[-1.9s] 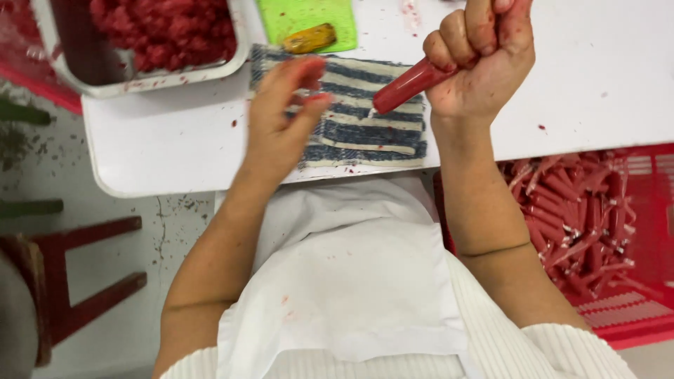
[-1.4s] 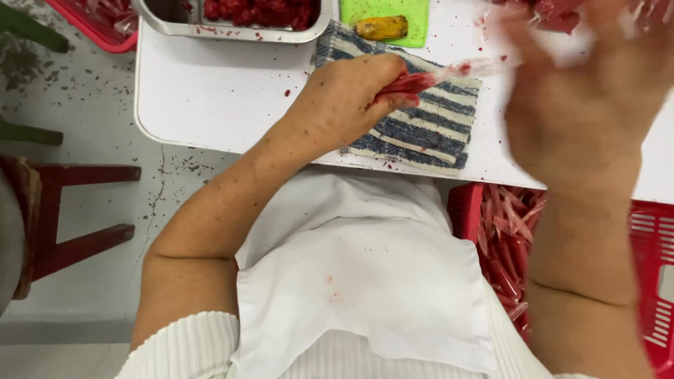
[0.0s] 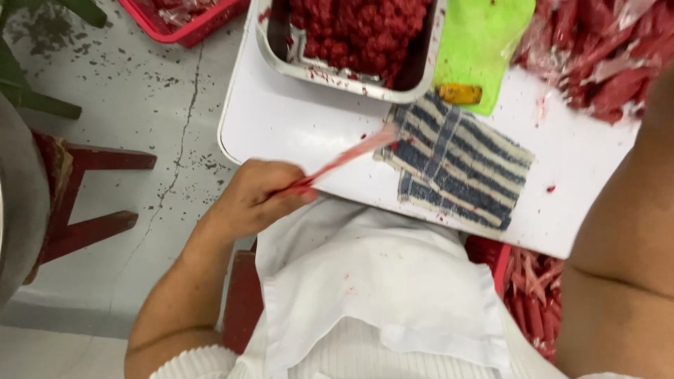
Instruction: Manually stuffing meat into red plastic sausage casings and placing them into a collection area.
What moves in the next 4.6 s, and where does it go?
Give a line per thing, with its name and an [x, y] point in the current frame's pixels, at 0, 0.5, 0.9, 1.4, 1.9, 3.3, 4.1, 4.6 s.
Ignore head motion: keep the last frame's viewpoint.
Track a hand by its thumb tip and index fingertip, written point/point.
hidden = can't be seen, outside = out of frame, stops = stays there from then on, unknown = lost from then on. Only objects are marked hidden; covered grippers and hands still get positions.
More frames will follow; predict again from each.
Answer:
red sausage in plastic casing: [290, 189] [301, 185] [334, 197] [331, 204] [342, 204] [453, 180] [508, 148] [478, 191]
left hand: [314, 194]/[297, 204] [320, 188]/[293, 206] [352, 202]/[327, 216] [350, 206]/[326, 224] [362, 201]/[342, 222] [431, 202]/[433, 215] [507, 182]/[502, 196] [476, 229]/[485, 188]
right hand: [551, 28]/[530, 31] outside outside outside [522, 8]/outside [424, 204]/[426, 200] [520, 172]/[517, 177] [490, 184]/[479, 202]

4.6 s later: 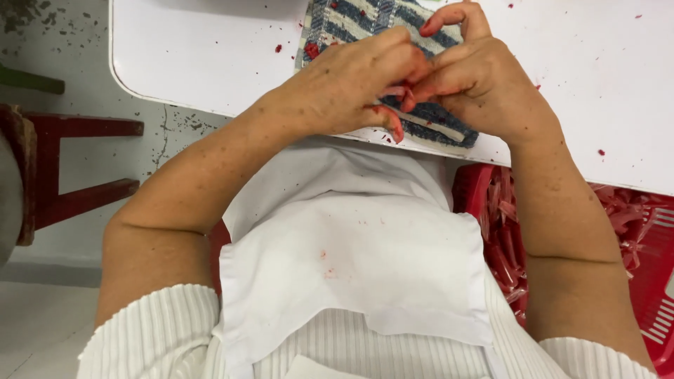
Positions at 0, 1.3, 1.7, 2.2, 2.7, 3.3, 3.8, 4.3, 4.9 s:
red sausage in plastic casing: hidden hidden hidden [490, 41] [439, 61] [352, 32] [280, 49] [244, 56] [141, 108]
left hand: [410, 140]/[408, 81] outside outside [474, 71]/[483, 37] outside/[475, 41] [369, 46]/[345, 55] [297, 56]/[253, 63] [261, 72]/[247, 75] [144, 111]/[165, 122]
right hand: [419, 78]/[404, 101] [552, 255]/[567, 233] [543, 129]/[511, 110] outside/[550, 21] outside/[501, 8] outside [321, 3]/[336, 35] [246, 19]/[273, 19] outside

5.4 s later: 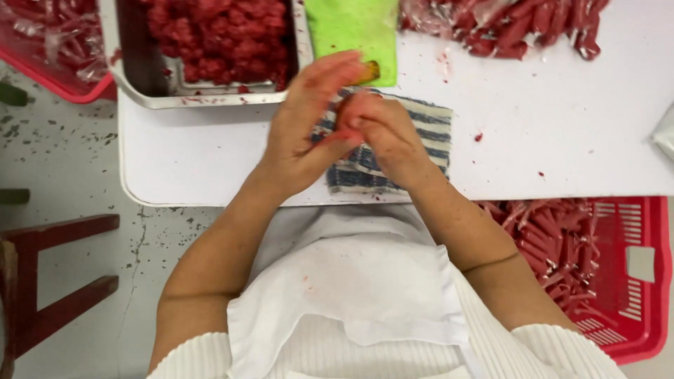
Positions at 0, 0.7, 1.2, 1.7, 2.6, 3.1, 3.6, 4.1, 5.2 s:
red sausage in plastic casing: [348, 118] [365, 160] [399, 207] [394, 112] [435, 140] [433, 141] [437, 143] [434, 143] [402, 152]
small yellow pricking tool: [364, 73] hidden hidden hidden hidden [398, 137] [397, 128] hidden hidden
left hand: [354, 137]/[362, 89] [302, 122]/[353, 149] [353, 191]/[367, 200] [410, 139]/[410, 153] [360, 117]/[369, 118] [385, 138]/[385, 132] [405, 130]/[398, 121] [416, 152]/[392, 120] [400, 185]/[399, 146]
right hand: [357, 114]/[345, 122] [356, 153]/[373, 158] [411, 219]/[402, 214] [417, 121]/[412, 122] [459, 146]/[461, 141] [458, 146]/[461, 143] [458, 145]/[461, 142] [443, 156]/[444, 147] [411, 144]/[408, 140]

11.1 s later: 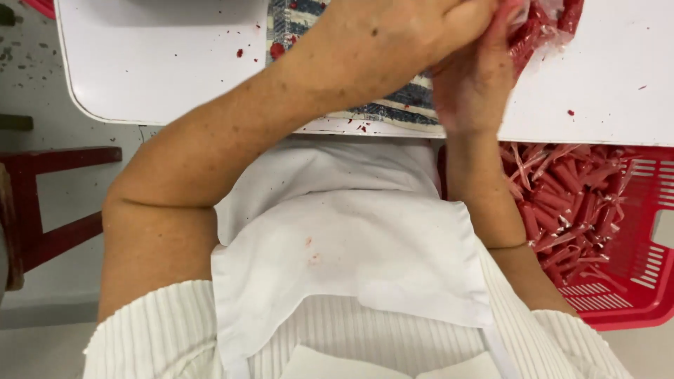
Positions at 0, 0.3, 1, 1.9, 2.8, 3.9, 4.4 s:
red sausage in plastic casing: [503, 21] [387, 77] [359, 70] [386, 59] [391, 63] [209, 115] [348, 31]
right hand: [510, 10]/outside outside/[463, 16] [396, 48]/[403, 55] [430, 79]/[421, 78] [400, 62]/[413, 62] unknown

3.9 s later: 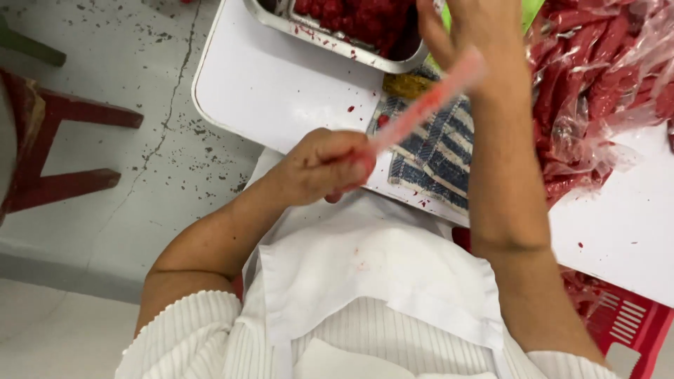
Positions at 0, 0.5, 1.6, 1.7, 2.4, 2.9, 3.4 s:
red sausage in plastic casing: [353, 168] [469, 138] [458, 165] [460, 162] [506, 147] [463, 178] [472, 176]
left hand: [372, 176]/[367, 185] [481, 173]/[516, 114] [422, 221]/[411, 183] [430, 194]/[418, 166] [501, 166]/[487, 180] [467, 191]/[465, 177] [484, 198]/[465, 164]

